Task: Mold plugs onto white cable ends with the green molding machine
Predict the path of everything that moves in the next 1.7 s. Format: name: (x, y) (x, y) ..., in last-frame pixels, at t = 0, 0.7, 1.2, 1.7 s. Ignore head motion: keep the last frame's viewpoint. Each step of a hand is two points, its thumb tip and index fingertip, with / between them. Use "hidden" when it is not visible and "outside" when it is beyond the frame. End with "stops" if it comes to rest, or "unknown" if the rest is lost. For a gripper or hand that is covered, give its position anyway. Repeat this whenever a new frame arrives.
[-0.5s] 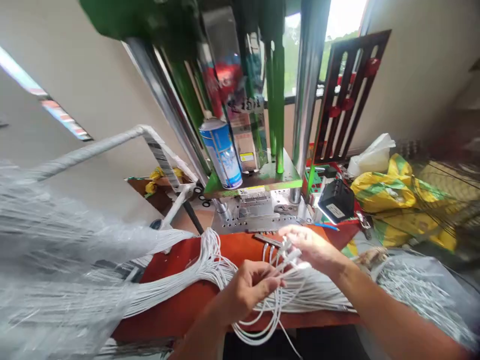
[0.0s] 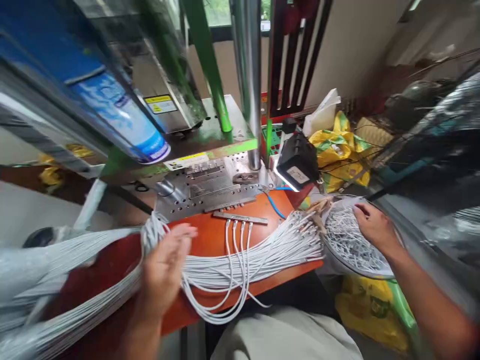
metal connector holder bar: (240, 217) (231, 190) hidden hidden
bunch of white cables: (237, 280) (252, 230) (232, 221) (233, 217)

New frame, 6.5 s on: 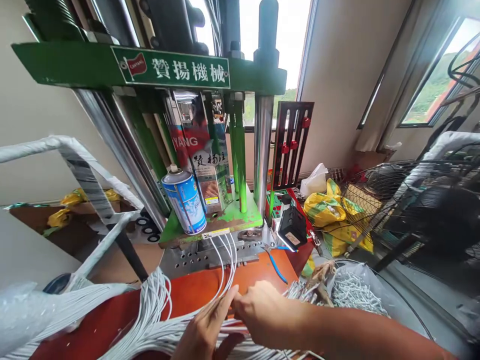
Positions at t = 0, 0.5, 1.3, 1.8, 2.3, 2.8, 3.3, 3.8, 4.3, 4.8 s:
metal connector holder bar: (235, 261) (235, 261) (250, 272) (258, 274) (258, 273) (256, 272) (257, 271) (255, 272) (255, 276) (255, 277)
bunch of white cables: hidden outside outside outside outside outside outside (237, 359) outside outside
right hand: (253, 325)/(246, 318) (266, 350)/(272, 359) (260, 276)/(261, 282) (270, 284)/(269, 290) (271, 283)/(269, 291) (269, 287)/(268, 292) (269, 285)/(269, 289) (269, 283)/(267, 285) (266, 290)/(267, 295) (266, 288)/(264, 289)

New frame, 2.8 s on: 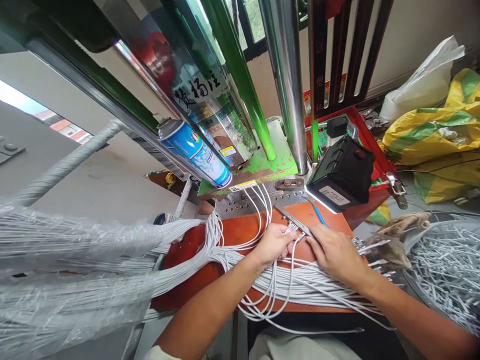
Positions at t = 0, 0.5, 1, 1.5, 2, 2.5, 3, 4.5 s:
metal connector holder bar: (295, 222) (296, 221) (293, 222) (293, 226) (294, 226) (291, 228) (288, 230) (288, 234)
bunch of white cables: (263, 218) (263, 218) (263, 218) (263, 218) (263, 218) (263, 218) (260, 228) (248, 221)
left hand: (300, 231)/(295, 243) (288, 227)/(288, 235) (276, 220)/(276, 227) (281, 224)/(277, 233) (300, 246)/(295, 249) (297, 242)/(295, 249) (262, 185)/(265, 188) (252, 185)/(262, 191)
right hand: (309, 238)/(309, 241) (309, 236)/(311, 239) (310, 235)/(309, 234) (305, 241)/(308, 244) (306, 239)/(305, 238) (305, 239)/(306, 242) (305, 237)/(304, 242) (262, 167)/(266, 165)

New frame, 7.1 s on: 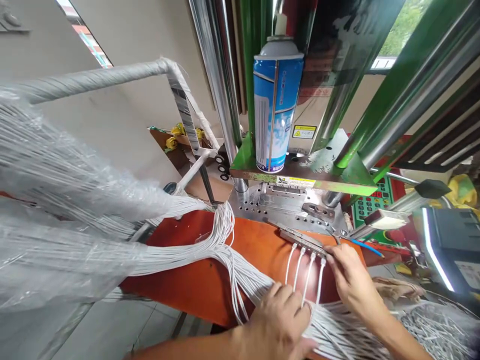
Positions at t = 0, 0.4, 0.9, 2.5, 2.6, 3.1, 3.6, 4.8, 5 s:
bunch of white cables: (300, 290) (281, 241) (286, 233) (291, 234) stops
bunch of white cables: hidden hidden hidden hidden hidden hidden (274, 272) (295, 333) (309, 334)
left hand: (321, 350)/(309, 308) (304, 224)/(295, 229) (286, 204)/(294, 196) (189, 295)/(211, 270) (192, 294)/(211, 270) (239, 331)/(249, 291) (272, 268)/(269, 261) (305, 340)/(292, 356) (320, 338)/(306, 352)

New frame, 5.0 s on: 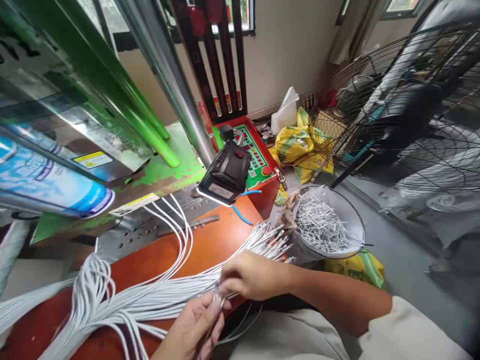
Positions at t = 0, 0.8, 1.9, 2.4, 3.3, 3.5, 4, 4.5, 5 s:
metal connector holder bar: (199, 223) (217, 231) stops
bunch of white cables: (216, 303) (193, 323) (197, 310) (202, 310) (203, 305) (205, 303) (206, 303) (205, 307) (207, 309)
left hand: (222, 298)/(226, 313) (208, 242)/(210, 251) (213, 236)/(211, 247) (212, 236)/(213, 248) (207, 230)/(206, 243) (207, 233)/(208, 242) (194, 238)/(195, 246) (194, 236)/(194, 245) (197, 232)/(197, 243)
right hand: (224, 287)/(227, 289) (226, 234)/(227, 235) (223, 239)/(220, 236) (224, 237)/(221, 234) (224, 239)/(220, 235) (226, 239)/(221, 233) (226, 236)/(225, 232) (225, 236)/(223, 233) (226, 239)/(223, 238)

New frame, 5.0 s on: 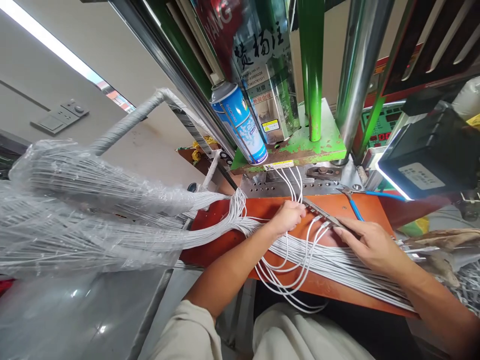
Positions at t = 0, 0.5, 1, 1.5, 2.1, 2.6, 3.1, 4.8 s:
metal connector holder bar: (325, 215) (338, 209) (341, 209) (339, 212) (335, 214) (324, 220) stops
bunch of white cables: (295, 187) (295, 187) (295, 187) (295, 187) (295, 187) (295, 187) (283, 196) hidden
bunch of white cables: (296, 272) (310, 274) (312, 271) (309, 271) (309, 274) (304, 270) stops
left hand: (304, 206)/(303, 216) (326, 235)/(328, 243) (337, 233)/(328, 240) (318, 217)/(311, 229) (326, 214)/(322, 222) (279, 185)/(281, 192) (278, 159)/(281, 167) (210, 177)/(226, 182)
right hand: (337, 229)/(330, 226) (361, 227)/(355, 220) (365, 227)/(358, 221) (358, 230)/(352, 223) (354, 232)/(346, 225) (319, 181)/(317, 171) (300, 146)/(298, 150) (474, 270)/(452, 251)

